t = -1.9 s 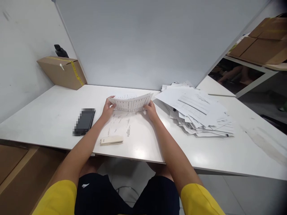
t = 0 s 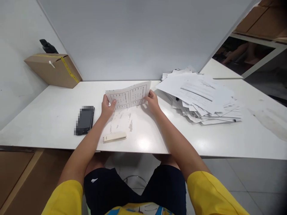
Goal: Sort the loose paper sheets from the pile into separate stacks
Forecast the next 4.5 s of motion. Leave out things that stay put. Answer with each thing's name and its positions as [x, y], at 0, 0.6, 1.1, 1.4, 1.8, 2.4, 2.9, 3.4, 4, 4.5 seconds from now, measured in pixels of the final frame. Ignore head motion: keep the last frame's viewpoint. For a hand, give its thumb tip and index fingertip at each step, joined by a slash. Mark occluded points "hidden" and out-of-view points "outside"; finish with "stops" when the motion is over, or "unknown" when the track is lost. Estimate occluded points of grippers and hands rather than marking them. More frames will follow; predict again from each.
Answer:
paper sheets printed with four boxed tables: [129, 97] [129, 94] [128, 97] [126, 96] [127, 97] [151, 143] [149, 150] [150, 149] stops
cream stapler: [115, 137] [115, 137] [115, 137] [115, 137] [115, 137] [117, 134] [119, 132] stops
left hand: [115, 100]/[112, 96] [115, 100]/[111, 93] [113, 99]/[108, 92] [110, 98]/[104, 90] [111, 99]/[106, 91] [119, 137]/[120, 130] [119, 137]/[122, 131] [121, 138]/[125, 129] [122, 140]/[125, 131] [124, 142]/[124, 131]
right hand: [144, 98]/[144, 94] [144, 95]/[146, 93] [145, 98]/[146, 95] [145, 96]/[145, 95] [142, 99]/[141, 97] [172, 147]/[174, 134] [171, 159]/[172, 144] [176, 158]/[177, 145] [175, 156]/[176, 143] [174, 156]/[175, 144]

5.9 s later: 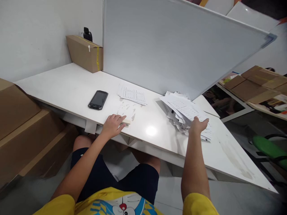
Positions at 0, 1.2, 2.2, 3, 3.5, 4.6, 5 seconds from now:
paper sheets printed with four boxed tables: [188, 109] [183, 106] stops
printed paper sheets with a blank back: [134, 95] [137, 97] [139, 97] [142, 95] [139, 97] [136, 92] [141, 94]
left hand: [125, 124]/[126, 117] [126, 124]/[125, 117] [129, 97]/[128, 93] [129, 91]/[129, 94] [132, 87]/[130, 90] [132, 89]/[130, 83] [133, 88]/[131, 90]
right hand: [195, 114]/[201, 107] [143, 104]/[145, 102] [150, 102]/[147, 100] [153, 103]/[150, 99] [149, 107]/[146, 98] [149, 100]/[144, 97] [160, 94]/[155, 90]

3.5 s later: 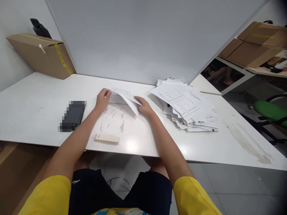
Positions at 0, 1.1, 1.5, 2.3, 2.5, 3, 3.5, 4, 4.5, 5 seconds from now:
printed paper sheets with a blank back: [126, 99] [119, 94] [125, 96] [131, 96] [130, 95] [130, 94] [130, 93] [124, 97] [128, 98] [127, 99]
left hand: [111, 91]/[111, 94] [110, 94]/[107, 86] [111, 93]/[111, 95] [118, 99]/[119, 95] [118, 99]/[119, 95] [116, 95]/[115, 91] [116, 94]/[114, 91] [114, 99]/[113, 96] stops
right hand: [140, 108]/[134, 97] [136, 102]/[130, 99] [147, 93]/[140, 89] [145, 98]/[148, 93] [146, 99]/[147, 98] [143, 99]/[142, 96] [143, 99]/[141, 97] [140, 104]/[139, 102] stops

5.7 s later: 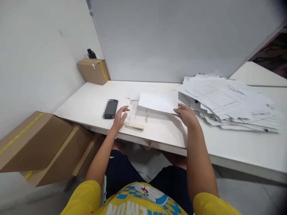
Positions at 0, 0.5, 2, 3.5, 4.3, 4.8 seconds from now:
printed paper sheets with a blank back: [159, 101] [169, 140] [169, 142] [170, 144] [172, 142] [183, 135]
left hand: [127, 111]/[129, 105] [140, 122]/[145, 118] [143, 128]/[149, 123] [142, 128]/[151, 123] [143, 129]/[151, 124] [141, 130]/[150, 123]
right hand: [173, 108]/[174, 103] [191, 154]/[191, 143] [190, 153]/[189, 144] [194, 152]/[194, 138] [194, 151]/[195, 139] [209, 146]/[214, 132]

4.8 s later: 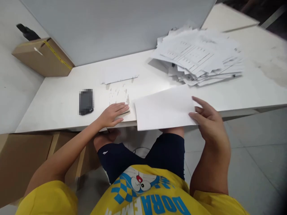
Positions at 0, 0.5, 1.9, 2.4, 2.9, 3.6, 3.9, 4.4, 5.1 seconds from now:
printed paper sheets with a blank back: [165, 109] [193, 50] [190, 54] stops
blank white paper sheets: [121, 73] [121, 73] [125, 74] [145, 48] [144, 67] [120, 78] [123, 74] [129, 73] [152, 88]
left hand: [123, 119]/[129, 108] [120, 116]/[125, 105] [111, 84]/[108, 79] [112, 83]/[115, 84] [114, 85]/[117, 84] [113, 77]/[115, 76] [111, 80]/[113, 76] [111, 80]/[113, 77] [106, 91]/[109, 88]
right hand: [187, 113]/[190, 98] [197, 61]/[216, 41] [139, 75]/[139, 74] [159, 57]/[155, 64] [153, 61]/[154, 65] [118, 95]/[120, 93] [152, 56]/[155, 51] [140, 74]/[140, 70] [164, 94]/[164, 87]

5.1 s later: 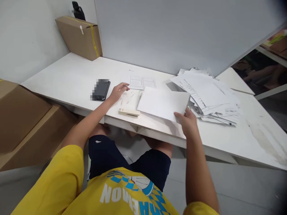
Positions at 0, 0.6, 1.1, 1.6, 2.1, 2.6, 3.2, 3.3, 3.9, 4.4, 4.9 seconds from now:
blank white paper sheets: [163, 103] [159, 131] [159, 132] [160, 133] [160, 133] [160, 133] [160, 132] [159, 131] [182, 124] [214, 89] [202, 90]
left hand: [128, 87]/[130, 86] [134, 121]/[139, 111] [134, 120]/[137, 110] [133, 120]/[137, 110] [134, 121]/[137, 110] [135, 120]/[137, 110] [135, 117]/[137, 110] [135, 116]/[137, 110] [133, 116]/[136, 109] stops
right hand: [175, 112]/[177, 106] [173, 139]/[173, 132] [173, 139]/[173, 133] [174, 139]/[174, 134] [175, 139]/[174, 134] [176, 140]/[175, 133] [174, 138]/[173, 133] [174, 137]/[173, 132] [199, 133]/[201, 124] [219, 93]/[227, 94] [158, 95]/[161, 87]

